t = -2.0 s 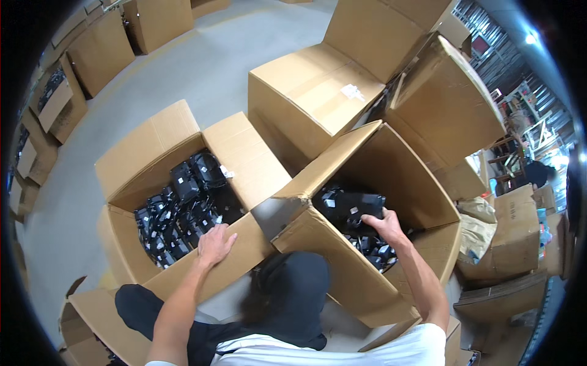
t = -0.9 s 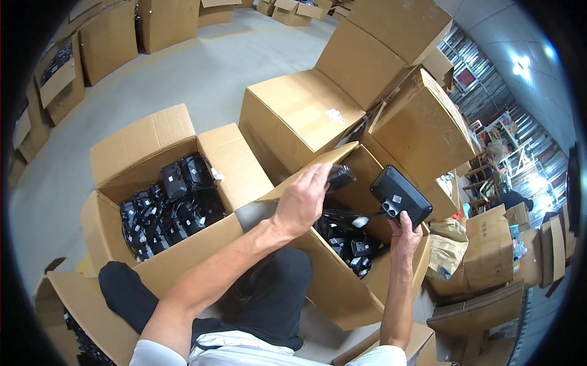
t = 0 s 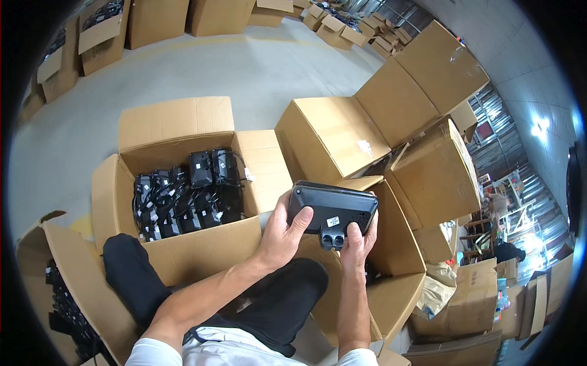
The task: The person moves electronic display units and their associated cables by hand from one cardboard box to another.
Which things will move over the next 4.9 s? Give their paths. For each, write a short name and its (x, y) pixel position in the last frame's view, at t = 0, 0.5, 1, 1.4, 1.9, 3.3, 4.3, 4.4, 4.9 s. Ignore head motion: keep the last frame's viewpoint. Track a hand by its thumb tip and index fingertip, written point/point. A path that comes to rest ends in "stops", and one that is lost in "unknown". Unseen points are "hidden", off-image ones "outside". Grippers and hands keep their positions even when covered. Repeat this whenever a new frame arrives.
black display unit with cable: (332, 212) (278, 165) (183, 171) (184, 178) (177, 174) stops
black display unit with cable: hidden hidden hidden hidden hidden (292, 247) (379, 265) (396, 268) (317, 227)
left hand: (311, 208)/(302, 190) (262, 178)/(265, 171) (182, 178)/(182, 179) (185, 183)/(177, 181) (183, 188)/(171, 187) (237, 235)/(236, 219) (253, 224)/(252, 211) (294, 212)/(292, 208) (341, 196)/(333, 168)
right hand: (353, 223)/(369, 196) (305, 171)/(299, 161) (214, 158)/(214, 153) (208, 184)/(204, 172) (271, 185)/(271, 168) (293, 257)/(298, 258) (380, 269)/(380, 261) (389, 274)/(395, 261) (328, 267)/(322, 261)

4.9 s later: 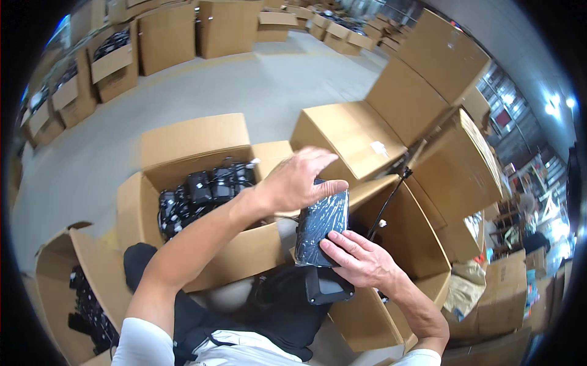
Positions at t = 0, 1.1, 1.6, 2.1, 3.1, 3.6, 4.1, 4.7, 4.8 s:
black display unit with cable: (323, 224) (247, 199) (254, 199) (194, 171) (187, 194) (186, 195) (183, 196) (185, 191) (185, 191)
left hand: (340, 191)/(333, 166) (235, 213)/(217, 182) (231, 200)/(215, 186) (180, 182)/(188, 183) (186, 199)/(187, 201) (184, 200)/(184, 206) (177, 196)/(177, 204) (245, 222)/(238, 226) (242, 221)/(234, 225)
right hand: (339, 265)/(331, 259) (287, 208)/(287, 176) (280, 172)/(281, 171) (214, 196)/(215, 193) (212, 201)/(208, 189) (210, 198)/(206, 187) (245, 206)/(242, 193) (371, 277)/(385, 271) (366, 280)/(381, 268)

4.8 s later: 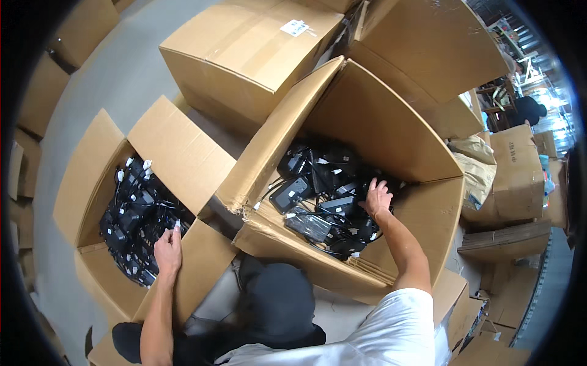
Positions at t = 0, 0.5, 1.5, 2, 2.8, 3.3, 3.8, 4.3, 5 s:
black display unit with cable: hidden (350, 179) (367, 223) (204, 319) (96, 342) (103, 297) (93, 260) (113, 250) (114, 239)
black display unit with cable: hidden hidden (346, 159) (91, 218) (117, 304) hidden hidden hidden hidden
left hand: (176, 228)/(175, 233) (176, 229)/(175, 233) (224, 227)/(227, 210) (103, 240)/(96, 227) (139, 317)/(104, 302) (115, 289)/(119, 265) (103, 252)/(108, 246) (119, 248)/(127, 247) (119, 240)/(125, 239)
right hand: (363, 201)/(377, 179) (357, 170)/(360, 167) (391, 199)/(389, 180) (228, 236)/(211, 216) (92, 201)/(117, 194) (89, 206)/(108, 200) (127, 240)/(129, 229) (127, 234)/(119, 230) (156, 219)/(134, 199)

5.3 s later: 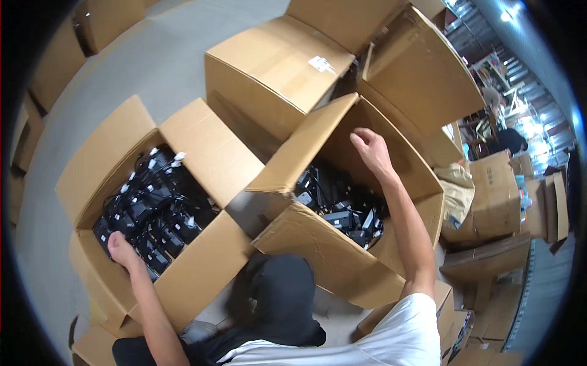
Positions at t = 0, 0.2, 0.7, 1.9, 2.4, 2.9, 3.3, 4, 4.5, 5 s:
black display unit with cable: hidden hidden hidden (380, 175) (192, 204) (97, 264) (104, 273) (190, 234) hidden hidden
black display unit with cable: hidden hidden hidden hidden hidden (284, 213) (284, 214) (224, 276) (142, 331) (100, 334)
left hand: (115, 232)/(115, 233) (184, 228)/(182, 236) (192, 233)/(189, 240) (248, 208)/(245, 200) (150, 212)/(180, 181) (91, 269)/(97, 256) (97, 279)/(103, 264) (166, 240)/(192, 225) (174, 318)/(167, 277) (85, 300)/(103, 273)
right hand: (347, 139)/(349, 133) (352, 194)/(357, 194) (305, 200)/(321, 183) (411, 172)/(402, 170) (351, 159)/(326, 162) (316, 154)/(318, 166) (299, 209)/(300, 208) (301, 230)/(293, 228) (202, 289)/(188, 291) (114, 288)/(105, 204)

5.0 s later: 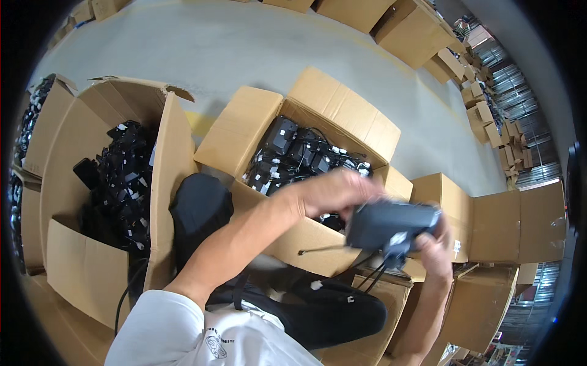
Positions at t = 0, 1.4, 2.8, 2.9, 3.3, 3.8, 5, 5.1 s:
black display unit with cable: (392, 227) hidden (261, 171) stops
black display unit with cable: hidden hidden (342, 276) (341, 286) (403, 306) (486, 301) (391, 232) (394, 232)
black display unit with cable: hidden hidden hidden hidden (373, 327) (430, 290) (402, 207) (405, 207)
left hand: (378, 196)/(387, 207) (290, 209)/(289, 195) (298, 230)/(306, 216) (301, 234)/(307, 221) (305, 235)/(311, 222) (416, 303)/(417, 287) (372, 219)/(372, 215) (374, 221)/(375, 216)
right hand: (425, 239)/(426, 206) (339, 193)/(342, 197) (334, 284)/(330, 285) (331, 290)/(330, 290) (387, 310)/(389, 306) (466, 285)/(466, 281) (429, 249)/(441, 235) (431, 245)/(437, 230)

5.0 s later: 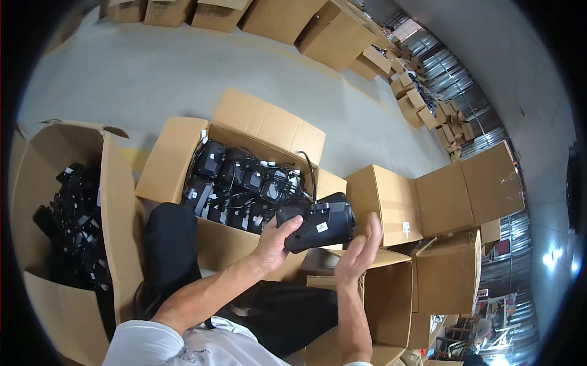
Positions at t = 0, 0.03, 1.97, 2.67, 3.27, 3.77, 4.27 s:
black display unit with cable: (316, 226) (318, 226) (206, 204) (210, 203) stops
pair of black display units: hidden hidden hidden (357, 276) (328, 281) (335, 281) (367, 294)
left hand: (298, 219)/(300, 215) (301, 220)/(303, 215) (228, 210)/(228, 203) (239, 211)/(233, 207) (280, 251)/(278, 241) (284, 253)/(280, 242) (298, 249)/(296, 239)
right hand: (360, 234)/(371, 218) (362, 229)/(367, 215) (221, 202)/(224, 210) (381, 285)/(374, 283) (326, 281)/(329, 290) (330, 283)/(331, 288) (361, 309)/(364, 309)

